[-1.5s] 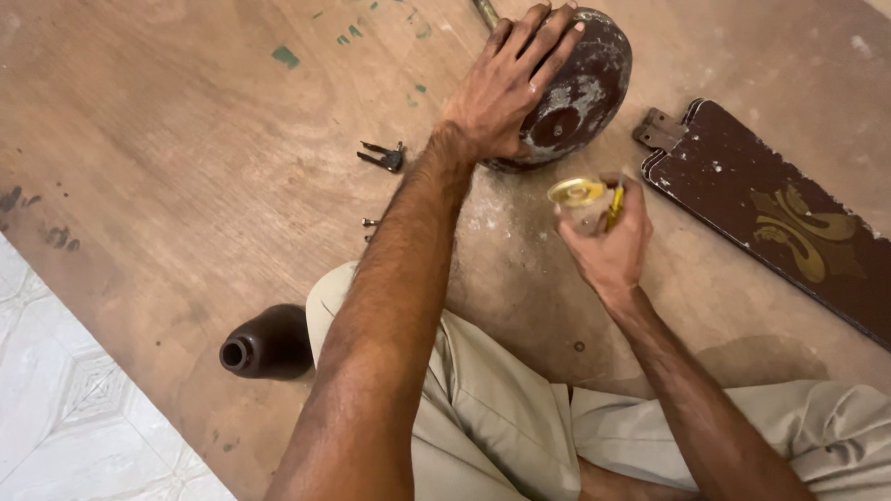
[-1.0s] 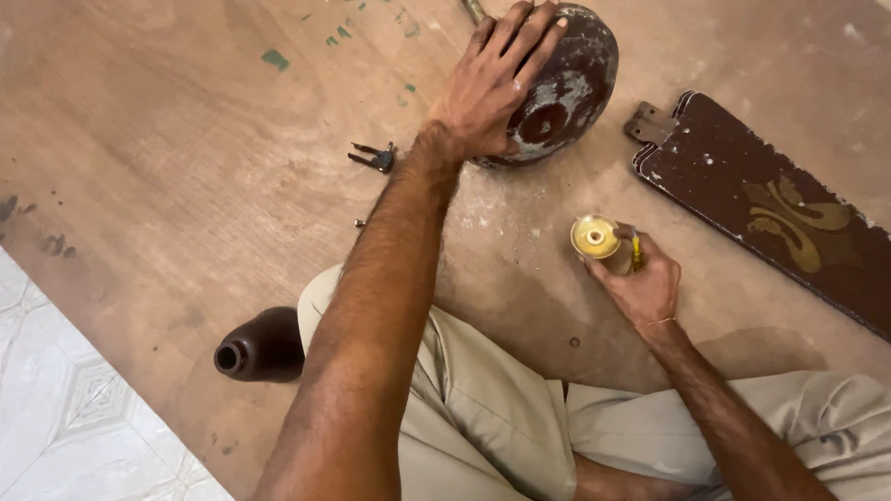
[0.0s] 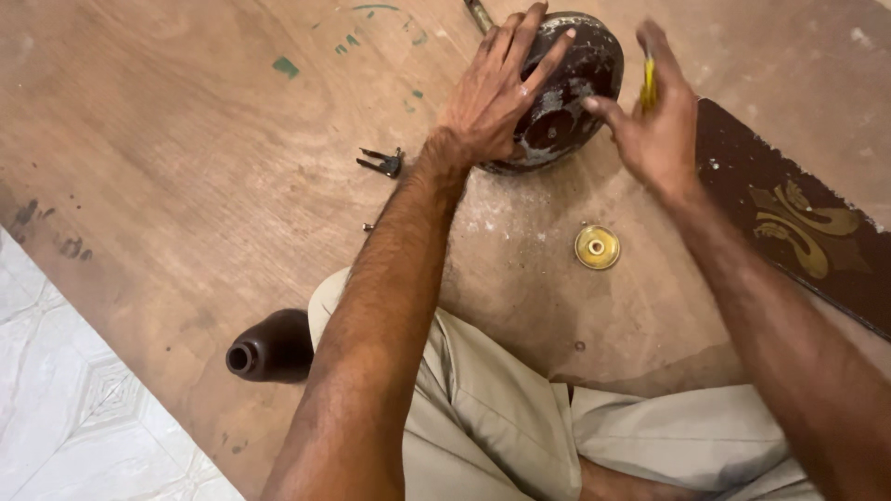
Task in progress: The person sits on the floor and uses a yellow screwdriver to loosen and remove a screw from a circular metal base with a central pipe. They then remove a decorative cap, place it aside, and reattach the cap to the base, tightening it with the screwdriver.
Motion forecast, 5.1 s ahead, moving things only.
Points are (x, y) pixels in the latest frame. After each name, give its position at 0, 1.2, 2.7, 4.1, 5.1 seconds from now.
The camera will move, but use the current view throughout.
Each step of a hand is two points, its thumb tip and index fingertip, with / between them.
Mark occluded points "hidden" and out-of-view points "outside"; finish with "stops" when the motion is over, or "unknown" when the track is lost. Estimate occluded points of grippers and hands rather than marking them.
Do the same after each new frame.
round brown fan motor base with central pipe: (551, 92) (550, 143) (549, 231) (544, 243) (541, 236)
yellow screwdriver: (649, 81) (632, 129) (619, 263) (637, 216) (625, 236)
left hand: (523, 146)/(569, 33) (564, 134)/(567, 99) (584, 128)/(575, 116) (590, 216)/(587, 199) (564, 203)/(557, 192)
right hand: (590, 118)/(642, 44) (585, 175)/(621, 94) (620, 269)/(616, 244) (613, 212)/(622, 195) (598, 242)/(616, 249)

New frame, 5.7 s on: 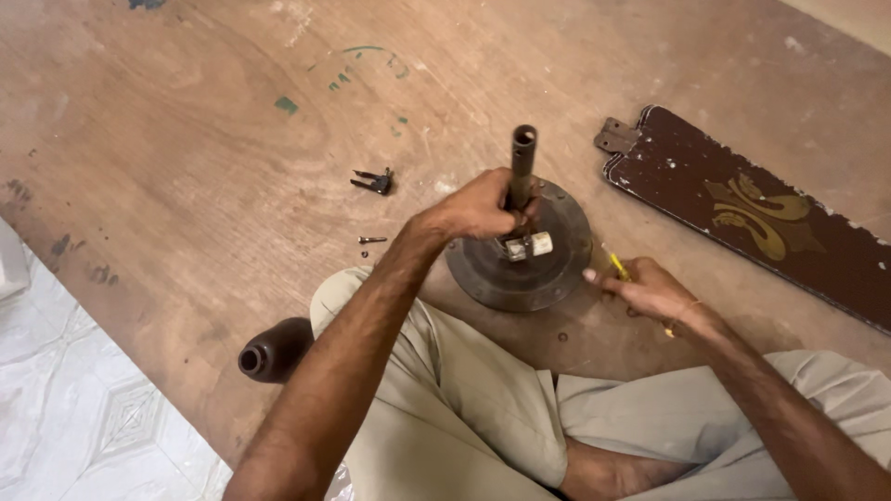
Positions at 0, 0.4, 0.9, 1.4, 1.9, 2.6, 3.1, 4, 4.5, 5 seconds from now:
round brown fan motor base with central pipe: (519, 245) (518, 248) (523, 246) (520, 242) (518, 242) (514, 229) (510, 198) stops
yellow screwdriver: (618, 266) (611, 239) (581, 268) (540, 265) (536, 270) (534, 252) (534, 223) (546, 227) (540, 220) (525, 198)
left hand: (513, 223)/(523, 218) (524, 226)/(528, 222) (529, 221)/(528, 196) (526, 260)/(520, 202) (519, 248)/(517, 202) (513, 229)/(513, 188) (524, 194)/(512, 159) (523, 215)/(518, 166) (522, 206)/(514, 156) (517, 205)/(496, 159)
right hand: (587, 279)/(602, 296) (588, 247)/(595, 235) (576, 281)/(567, 260) (537, 271)/(528, 277) (537, 261)/(528, 270) (534, 244)/(522, 245) (534, 215)/(524, 212) (544, 216)/(536, 214) (539, 208)/(530, 205) (530, 207)/(524, 200)

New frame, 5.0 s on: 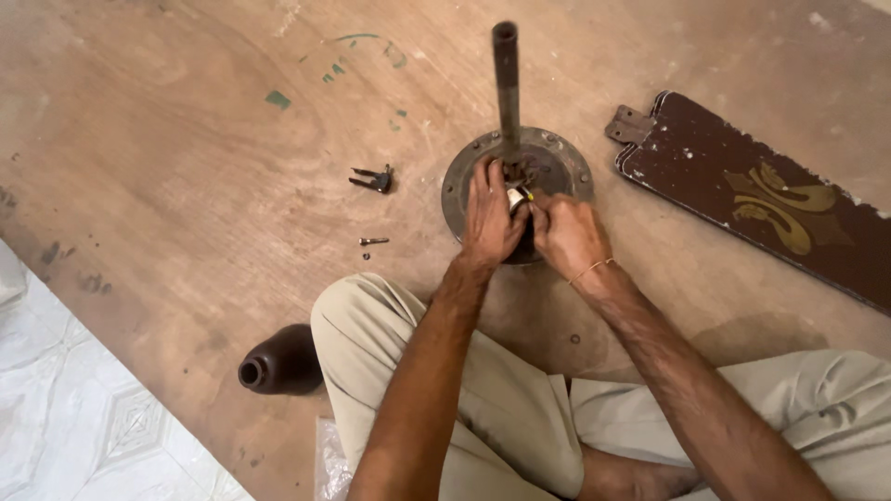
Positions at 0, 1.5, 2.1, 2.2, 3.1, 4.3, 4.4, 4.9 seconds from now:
yellow screwdriver: (533, 200) (543, 217) (537, 204) (538, 202) (532, 192) (533, 194) (534, 191) (541, 193)

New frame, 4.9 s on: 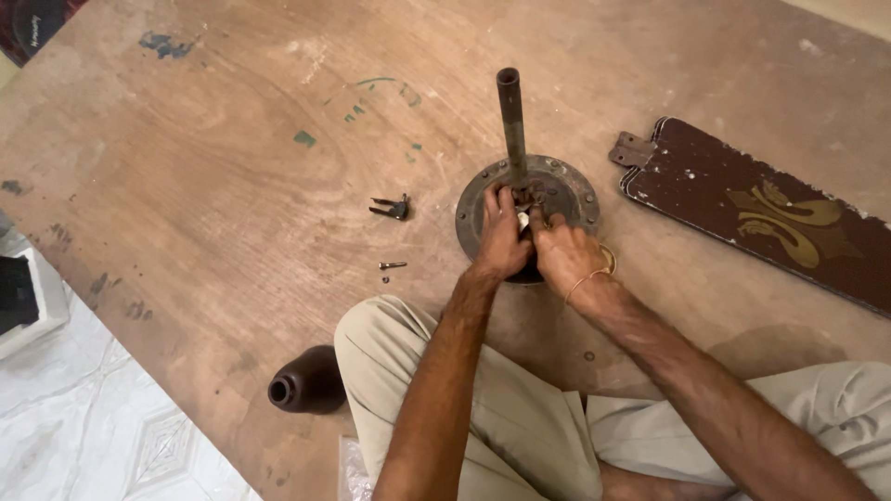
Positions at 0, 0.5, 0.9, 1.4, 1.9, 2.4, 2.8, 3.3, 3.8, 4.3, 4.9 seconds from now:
yellow screwdriver: (550, 220) (557, 222) (607, 203) (590, 180) (596, 178) (596, 182) (620, 178) (564, 166) (554, 165) (609, 171) (611, 183)
left hand: (530, 228)/(513, 186) (530, 225)/(506, 180) (536, 233)/(515, 188) (537, 249)/(528, 189) (541, 239)/(516, 193) (540, 238)/(518, 199) (522, 207)/(513, 189) (531, 191)/(524, 184) (529, 188)/(522, 185) (568, 189)/(551, 160) (579, 150)/(568, 167)
right hand: (547, 244)/(539, 214) (558, 227)/(549, 214) (585, 195)/(592, 189) (552, 191)/(549, 171) (555, 185)/(551, 168) (554, 184)/(552, 169) (586, 185)/(581, 168) (547, 184)/(551, 191) (544, 185)/(553, 190) (581, 195)/(574, 170) (583, 201)/(578, 181)

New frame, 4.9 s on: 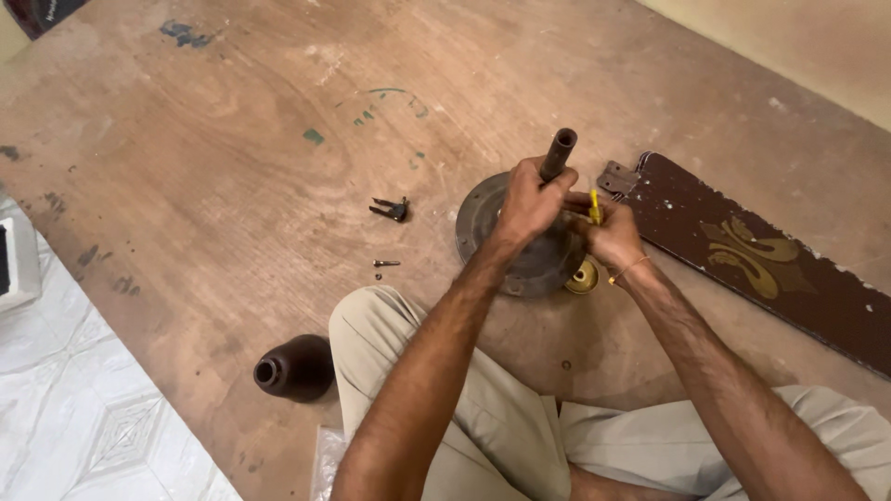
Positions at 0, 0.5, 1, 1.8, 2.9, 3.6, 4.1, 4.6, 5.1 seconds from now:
yellow screwdriver: (594, 207) (603, 227) (600, 243) (602, 270) (594, 238) (586, 240) (586, 232) (594, 225) (595, 203)
left hand: (571, 170)/(560, 185) (575, 165)/(558, 190) (570, 159)/(553, 181) (565, 155)/(549, 177) (544, 210)/(518, 196) (540, 201)/(519, 196) (538, 197)/(512, 197) (534, 181)/(518, 188) (524, 162)/(510, 179)
right hand: (568, 221)/(565, 203) (584, 224)/(582, 227) (578, 242)/(578, 258) (576, 261)/(572, 275) (578, 230)/(572, 250) (571, 233)/(574, 242) (572, 229)/(582, 215) (581, 227)/(588, 227) (584, 210)/(599, 239)

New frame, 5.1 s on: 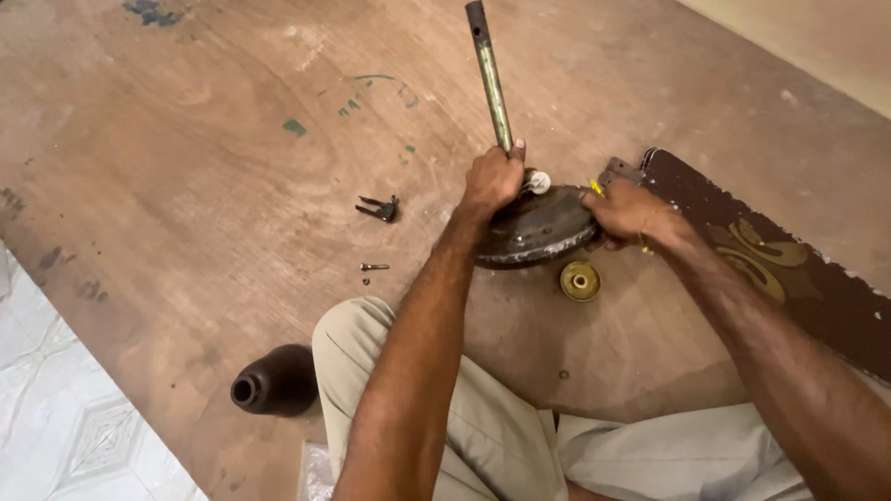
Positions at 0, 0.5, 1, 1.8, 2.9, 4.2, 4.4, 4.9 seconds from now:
round brown fan motor base with central pipe: (535, 224) (542, 201) (528, 163) (507, 146) (520, 143) stops
yellow screwdriver: (596, 188) (595, 145) (590, 134) (581, 116) (578, 171) (523, 264) (531, 279) (531, 279)
left hand: (521, 141)/(506, 160) (519, 117)/(508, 144) (525, 117)/(521, 129) (475, 82)/(476, 109) (523, 113)/(478, 89) (530, 118)/(483, 94) stops
right hand: (584, 195)/(598, 226) (585, 160)/(586, 189) (575, 96)/(583, 147) (548, 114)/(563, 107) (581, 172)/(571, 178) (516, 267)/(529, 258) (547, 261)/(556, 251) (564, 300)/(578, 264)

